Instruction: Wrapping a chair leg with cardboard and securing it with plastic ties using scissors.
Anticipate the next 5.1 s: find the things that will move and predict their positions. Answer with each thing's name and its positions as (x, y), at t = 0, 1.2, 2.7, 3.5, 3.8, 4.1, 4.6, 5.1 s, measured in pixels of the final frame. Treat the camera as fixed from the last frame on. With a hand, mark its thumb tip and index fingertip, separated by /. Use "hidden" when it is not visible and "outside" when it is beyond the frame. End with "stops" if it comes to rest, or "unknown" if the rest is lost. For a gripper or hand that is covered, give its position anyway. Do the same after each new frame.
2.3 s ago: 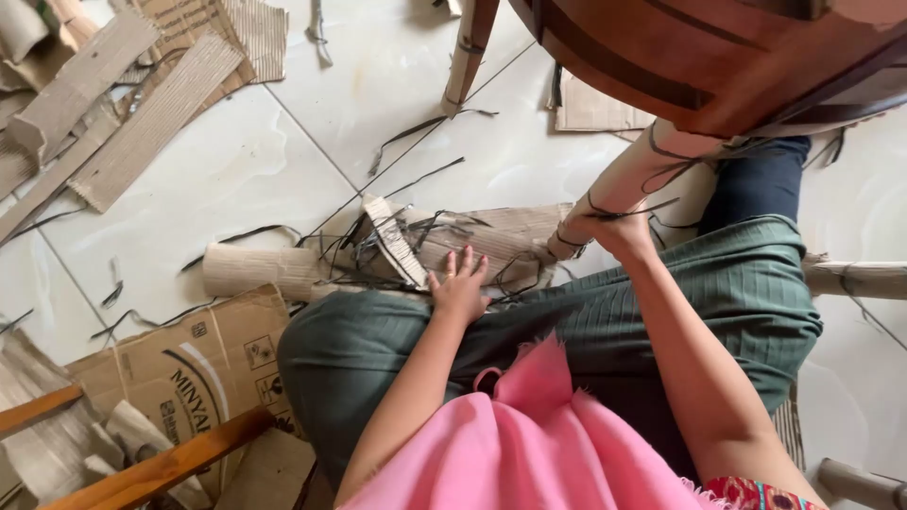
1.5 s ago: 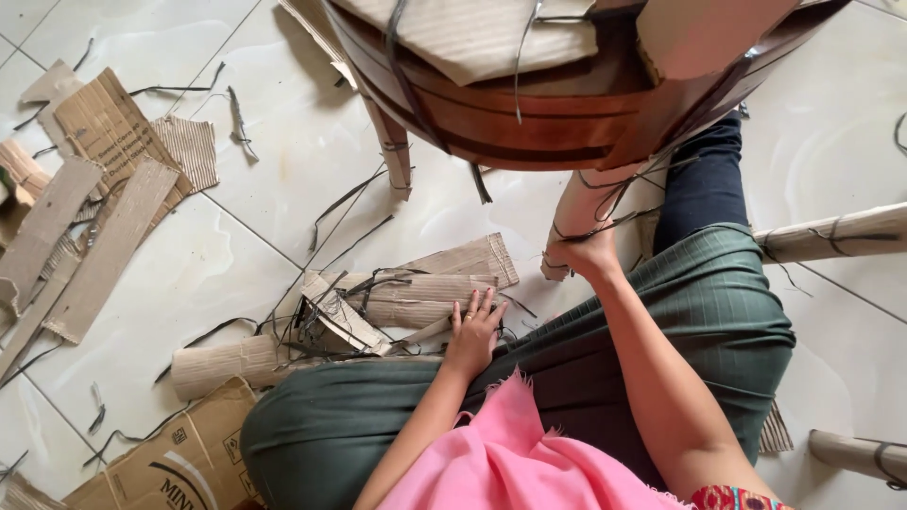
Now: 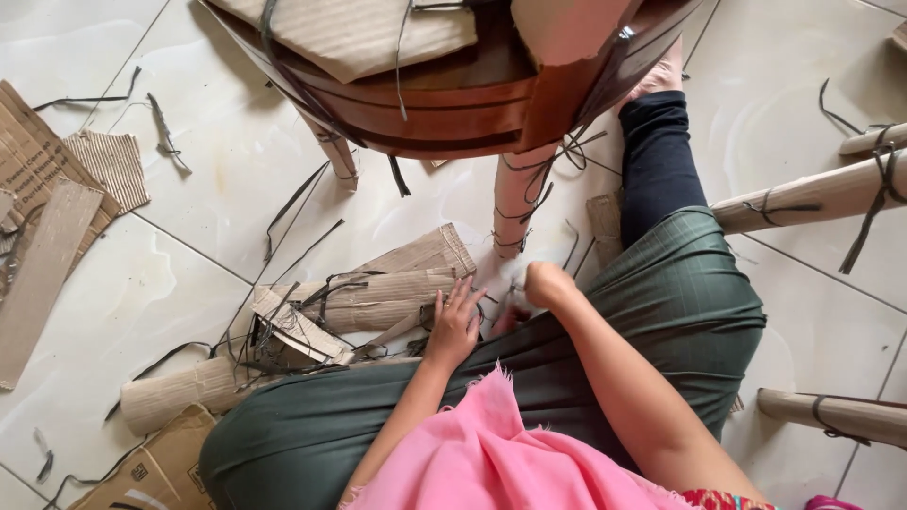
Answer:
black plastic tie strands: hidden hidden (480, 249) (456, 268) (435, 262) (436, 277) (429, 284) (415, 283)
left hand: (477, 315)/(488, 290) (541, 241)/(506, 208) (477, 277)/(490, 293) (452, 286)/(457, 301) (435, 286)/(437, 288) (446, 303)/(444, 303) (446, 318)/(448, 314) (418, 321)/(419, 317)
right hand: (526, 292)/(535, 288) (554, 221)/(556, 215) (498, 265)/(501, 263) (475, 343)/(505, 334) (446, 270)/(456, 289) (451, 250)/(456, 267) (441, 283)/(424, 265) (431, 264)/(421, 260)

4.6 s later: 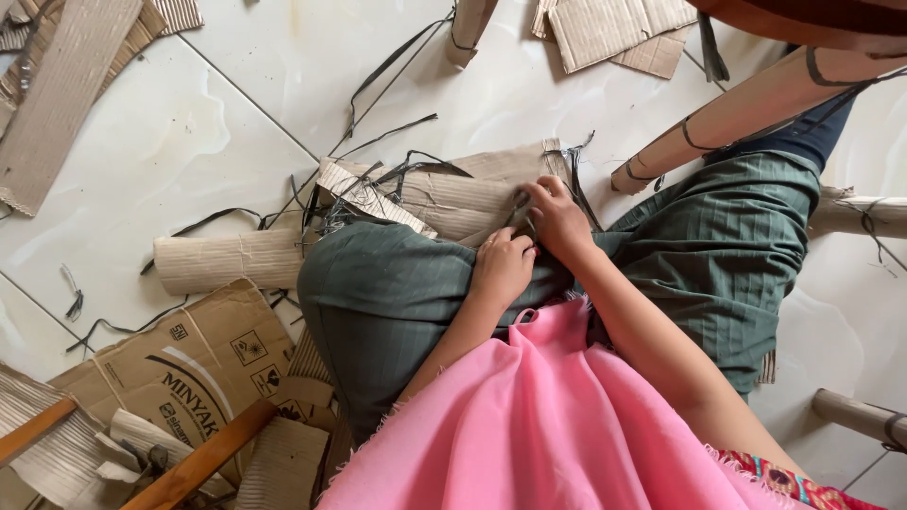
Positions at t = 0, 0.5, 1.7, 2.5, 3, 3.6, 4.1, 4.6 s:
black-handled scissors: hidden hidden hidden (438, 172) (416, 167) (446, 181) (522, 244) (512, 252)
black plastic tie strands: (522, 210) (514, 205) (455, 146) (422, 149) (411, 155) (466, 179) (523, 238) (509, 279)
small corrugated cardboard strip: (373, 198) (373, 198) (373, 198) (373, 198) (351, 173) (413, 163) (438, 198) hidden
left hand: (532, 251)/(532, 246) (515, 250)/(513, 245) (433, 208)/(430, 219) (427, 198)/(409, 184) (413, 177)/(391, 169) (456, 181)/(437, 152) (499, 254)/(465, 212) (534, 346)/(500, 236)
right hand: (534, 211)/(523, 187) (539, 189)/(529, 182) (438, 178)/(443, 183) (441, 160)/(439, 151) (412, 165)/(420, 155) (441, 202)/(449, 198) (519, 251)/(526, 255) (517, 271)/(531, 279)

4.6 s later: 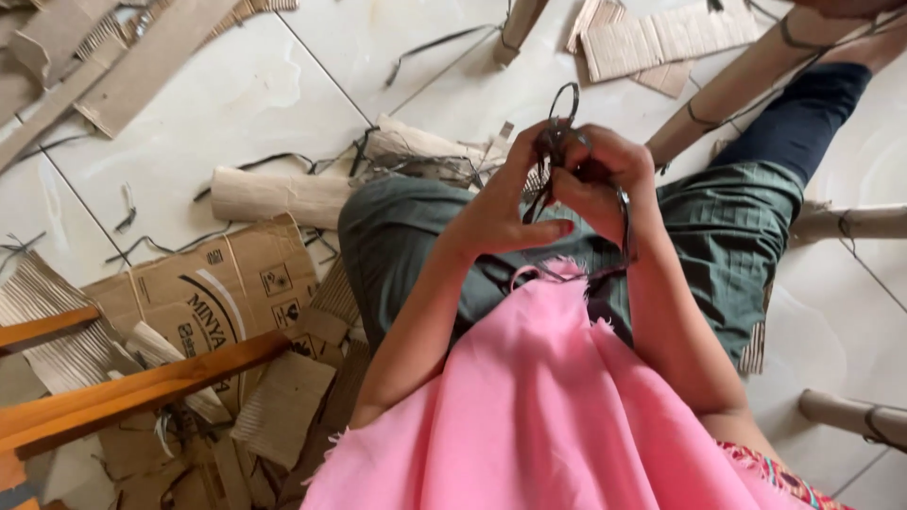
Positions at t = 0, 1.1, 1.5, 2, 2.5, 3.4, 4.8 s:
black-handled scissors: (558, 144) (561, 251) (584, 237) (588, 213) (595, 240) (483, 171) (524, 132)
black plastic tie strands: (553, 170) (554, 287) (563, 252) (562, 233) (567, 248) (467, 176) (519, 171)
left hand: (568, 228)/(554, 122) (550, 258)/(554, 251) (547, 234)/(553, 207) (557, 277)/(543, 268) (559, 273)/(550, 260) (552, 259)/(554, 252) (495, 226)/(487, 203)
right hand: (557, 173)/(571, 173) (533, 265)/(545, 224) (573, 233)/(572, 218) (578, 211)/(592, 206) (587, 242)/(597, 232) (485, 181)/(490, 165) (481, 139)/(491, 153)

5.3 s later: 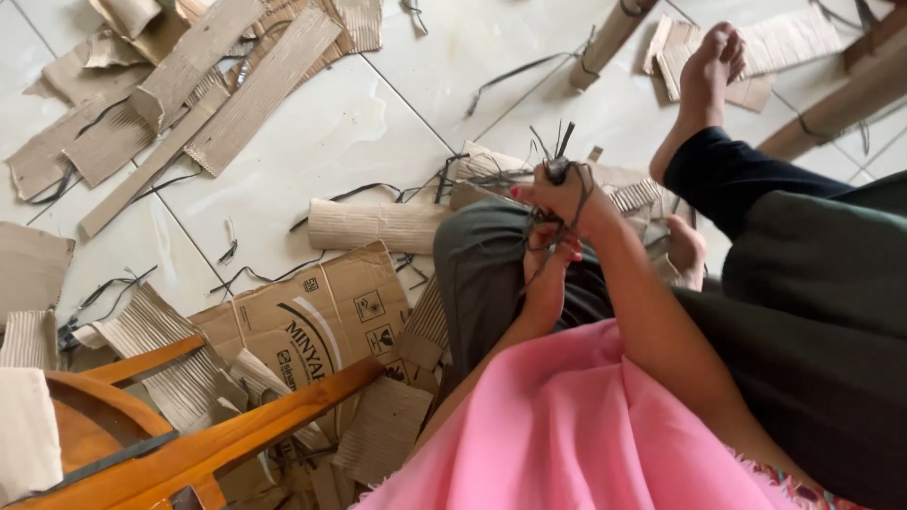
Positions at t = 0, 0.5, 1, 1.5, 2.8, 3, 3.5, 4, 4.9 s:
black-handled scissors: (557, 169) (536, 145) (507, 122) (559, 156) (478, 383) (414, 433) (392, 475) outside (388, 507)
black plastic tie strands: (556, 191) (530, 148) (490, 125) (531, 151) (499, 382) (427, 447) (385, 493) outside outside
left hand: (581, 243)/(569, 244) (545, 158)/(533, 147) (531, 146)/(517, 136) (513, 160)/(530, 176) (429, 480)/(434, 467) outside/(424, 508) (471, 504)/(442, 499) (471, 509)/(442, 506) (491, 497)/(439, 488)
right hand: (516, 194)/(543, 200) (510, 161)/(514, 154) (507, 130)/(511, 118) (538, 162)/(561, 182) (480, 384)/(498, 387) (428, 427)/(441, 424) (405, 486)/(408, 462) outside/(419, 476) (398, 507)/(409, 488)

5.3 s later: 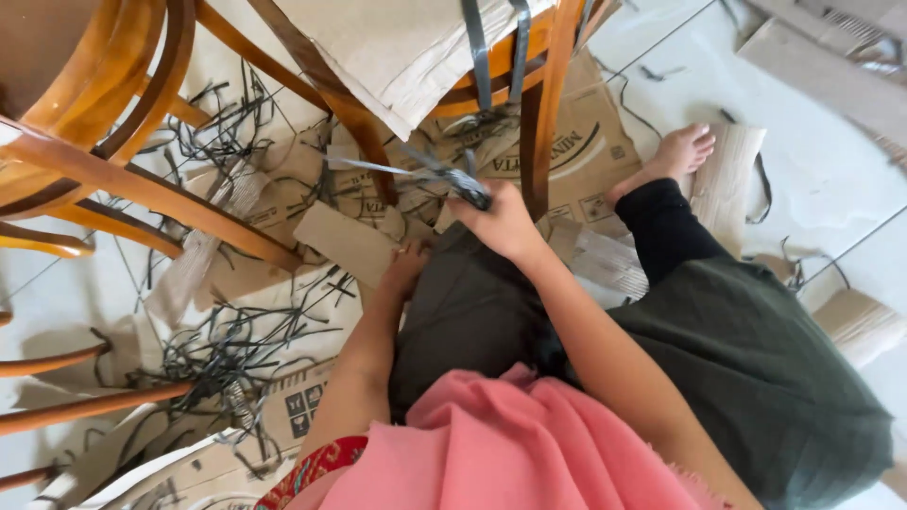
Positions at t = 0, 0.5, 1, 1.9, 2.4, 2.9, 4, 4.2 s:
black-handled scissors: (461, 184) (515, 192) (524, 174) (497, 215) (549, 221) (549, 220) (481, 279) (498, 265)
black plastic tie strands: (432, 173) (497, 172) (498, 160) hidden hidden hidden hidden hidden
long corrugated cardboard sheet: (351, 244) (334, 237) (378, 151) (393, 182) (510, 181) (545, 182) (542, 150) (545, 144)
left hand: (416, 283)/(430, 254) (410, 242)/(416, 245) (339, 152)/(318, 135) (349, 187)/(347, 176) (475, 182)/(468, 168) (499, 161)/(505, 157) (509, 159)/(502, 155) (511, 164)/(489, 144)
right hand: (452, 207)/(472, 216) (501, 213)/(521, 233) (509, 199)/(527, 224) (498, 239)/(514, 234) (547, 240)/(564, 234) (551, 240)/(563, 230) (474, 287)/(468, 262) (499, 270)/(495, 254)

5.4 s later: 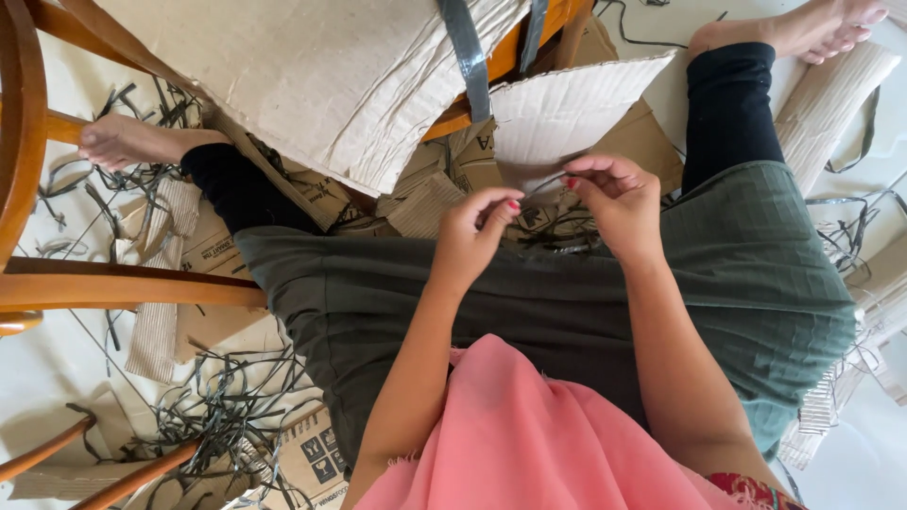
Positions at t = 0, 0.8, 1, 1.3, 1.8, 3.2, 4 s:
black plastic tie strands: (550, 184) (592, 235) (587, 224) (586, 258) (586, 258) hidden hidden
long corrugated cardboard sheet: (567, 120) (567, 120) (567, 120) (567, 120) (568, 111) (551, 99) (541, 129)
left hand: (515, 201)/(522, 193) (520, 179)/(529, 173) (516, 176)/(520, 166) (505, 152)/(468, 132) (547, 152)/(536, 113) (521, 108)/(507, 104) (511, 119)/(510, 101)
right hand: (565, 181)/(569, 162) (649, 155)/(637, 188) (584, 178)/(606, 172) (620, 117)/(677, 90) (590, 146)/(590, 109) (581, 91)/(585, 49) (580, 86)/(560, 48)

